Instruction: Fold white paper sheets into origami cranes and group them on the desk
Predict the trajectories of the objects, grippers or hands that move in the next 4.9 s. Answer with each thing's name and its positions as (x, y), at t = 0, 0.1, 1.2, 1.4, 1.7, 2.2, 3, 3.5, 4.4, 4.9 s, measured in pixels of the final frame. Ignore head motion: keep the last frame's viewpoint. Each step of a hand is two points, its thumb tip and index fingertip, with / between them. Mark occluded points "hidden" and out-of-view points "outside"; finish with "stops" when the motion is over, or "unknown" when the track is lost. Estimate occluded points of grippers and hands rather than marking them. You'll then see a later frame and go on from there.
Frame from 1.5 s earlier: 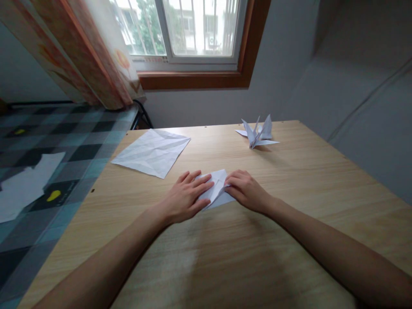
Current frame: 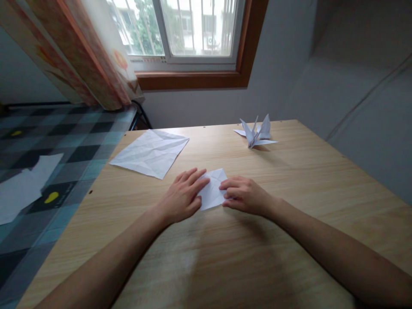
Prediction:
partly folded white origami paper: (213, 189) (214, 188) (213, 179) (215, 181) (213, 180) (213, 179) (213, 185) (209, 183) (213, 183) (216, 182)
left hand: (197, 197)/(209, 180) (201, 197)/(209, 184) (206, 194)/(200, 199) (213, 199)/(203, 203) (210, 197)/(213, 191) (199, 196)/(202, 189) (203, 187)/(209, 174) (193, 177)/(194, 163) (207, 193)/(208, 190) (212, 200)/(213, 192)
right hand: (223, 204)/(229, 203) (226, 199)/(231, 200) (218, 203)/(216, 199) (212, 211)/(207, 196) (212, 206)/(209, 195) (221, 195)/(220, 196) (224, 194)/(215, 194) (222, 202)/(212, 204) (221, 201)/(219, 204) (218, 191)/(212, 189)

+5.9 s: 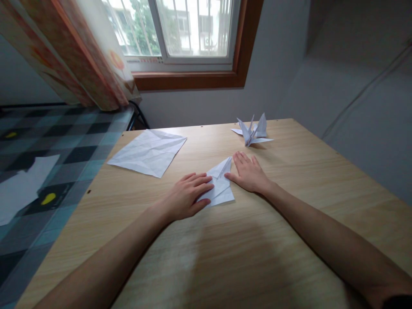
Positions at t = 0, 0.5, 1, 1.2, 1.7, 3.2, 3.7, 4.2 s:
partly folded white origami paper: (218, 185) (217, 184) (214, 189) (214, 188) (218, 186) (211, 179) (213, 180) (210, 186)
left hand: (209, 201)/(214, 189) (211, 202)/(214, 184) (213, 214)/(214, 185) (214, 207)/(213, 185) (214, 210)/(214, 185) (206, 186)/(204, 184) (203, 186)/(199, 162) (212, 197)/(211, 176)
right hand: (226, 173)/(232, 156) (224, 179)/(220, 178) (218, 192)/(213, 179) (216, 192)/(214, 173) (224, 179)/(220, 166) (216, 193)/(214, 191) (223, 178)/(225, 173) (213, 198)/(208, 177)

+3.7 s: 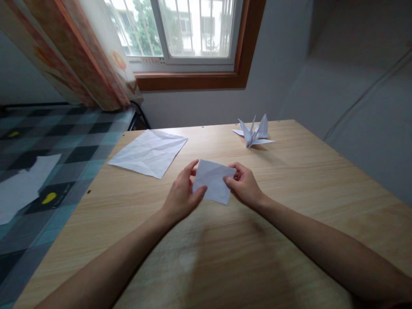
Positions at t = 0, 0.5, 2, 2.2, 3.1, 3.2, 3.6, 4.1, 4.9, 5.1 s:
partly folded white origami paper: (213, 181) (211, 188) (210, 181) (212, 184) (210, 182) (209, 184) (209, 184) (210, 185) (206, 180) (201, 183)
left hand: (204, 187)/(200, 163) (212, 199)/(212, 178) (207, 194)/(206, 177) (200, 192)/(205, 177) (215, 206)/(206, 164) (213, 207)/(210, 170) (205, 203)/(208, 195) (194, 203)/(204, 193) (198, 183)/(192, 160) (189, 175)/(179, 152)
right hand: (224, 179)/(225, 174) (213, 199)/(208, 178) (216, 192)/(219, 192) (217, 197)/(220, 193) (206, 211)/(202, 195) (206, 211)/(201, 195) (212, 207)/(207, 198) (220, 202)/(217, 200) (220, 191)/(212, 193) (216, 201)/(209, 200)

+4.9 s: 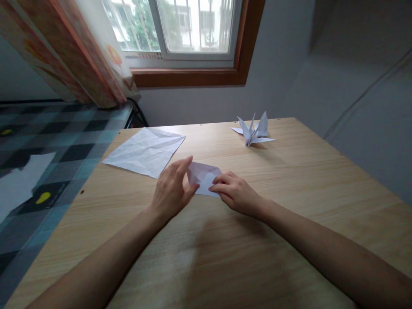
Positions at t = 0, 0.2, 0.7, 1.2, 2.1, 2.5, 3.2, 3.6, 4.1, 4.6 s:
partly folded white origami paper: (204, 179) (199, 183) (213, 173) (217, 177) (219, 176) (220, 174) (211, 179) (216, 180) (214, 183) (205, 191)
left hand: (195, 182)/(189, 159) (186, 174)/(176, 151) (210, 198)/(211, 192) (196, 195)/(208, 192) (202, 193)/(209, 191) (203, 195)/(210, 191) (205, 198)/(211, 188) (210, 211)/(210, 197) (213, 213)/(210, 198) (203, 212)/(207, 186)
right hand: (218, 191)/(210, 193) (215, 201)/(207, 200) (213, 201)/(207, 196) (222, 190)/(223, 193) (224, 178)/(222, 162) (239, 161)/(242, 154) (216, 192)/(210, 171) (227, 173)/(224, 175) (220, 184)/(213, 178) (214, 206)/(209, 182)

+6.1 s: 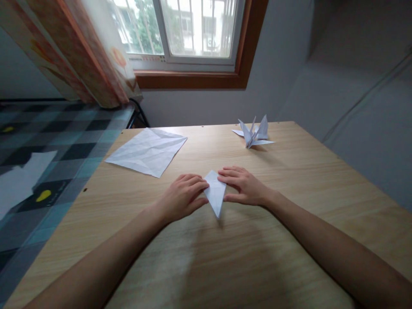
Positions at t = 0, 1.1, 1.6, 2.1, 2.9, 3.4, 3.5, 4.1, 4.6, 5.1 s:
partly folded white origami paper: (214, 191) (211, 190) (209, 188) (215, 179) (214, 189) (213, 189) (213, 189) (213, 188) (211, 188) (211, 192)
left hand: (207, 199)/(210, 190) (199, 184)/(198, 169) (202, 183)/(198, 169) (196, 176)/(197, 177) (207, 192)/(210, 188) (204, 187)/(200, 189) (203, 187)/(200, 185) (197, 191)/(205, 192) (205, 195)/(207, 189) (203, 200)/(209, 181)
right hand: (223, 200)/(216, 180) (220, 183)/(219, 185) (220, 180)/(221, 181) (224, 173)/(225, 176) (220, 187)/(218, 189) (220, 182)/(224, 181) (220, 183)/(220, 177) (227, 183)/(221, 188) (221, 203)/(214, 210) (218, 202)/(209, 195)

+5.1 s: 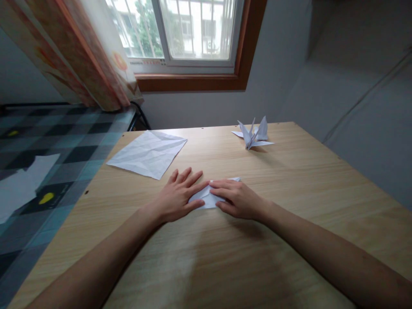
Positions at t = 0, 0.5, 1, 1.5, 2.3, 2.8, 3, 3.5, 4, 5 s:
left hand: (203, 202)/(209, 183) (210, 208)/(204, 200) (206, 198)/(210, 196) (205, 202)/(212, 199) (207, 203)/(215, 195) (209, 203)/(213, 199) (209, 202)/(212, 200) (211, 205)/(212, 203) (207, 199)/(211, 195) (210, 201)/(208, 197)
right hand: (218, 204)/(209, 196) (216, 207)/(218, 202) (218, 192)/(216, 192) (224, 195)/(224, 198) (218, 187)/(213, 178) (219, 191)/(213, 192) (219, 192)/(215, 194) (219, 193)/(218, 183) (222, 191)/(223, 195) (217, 198)/(218, 199)

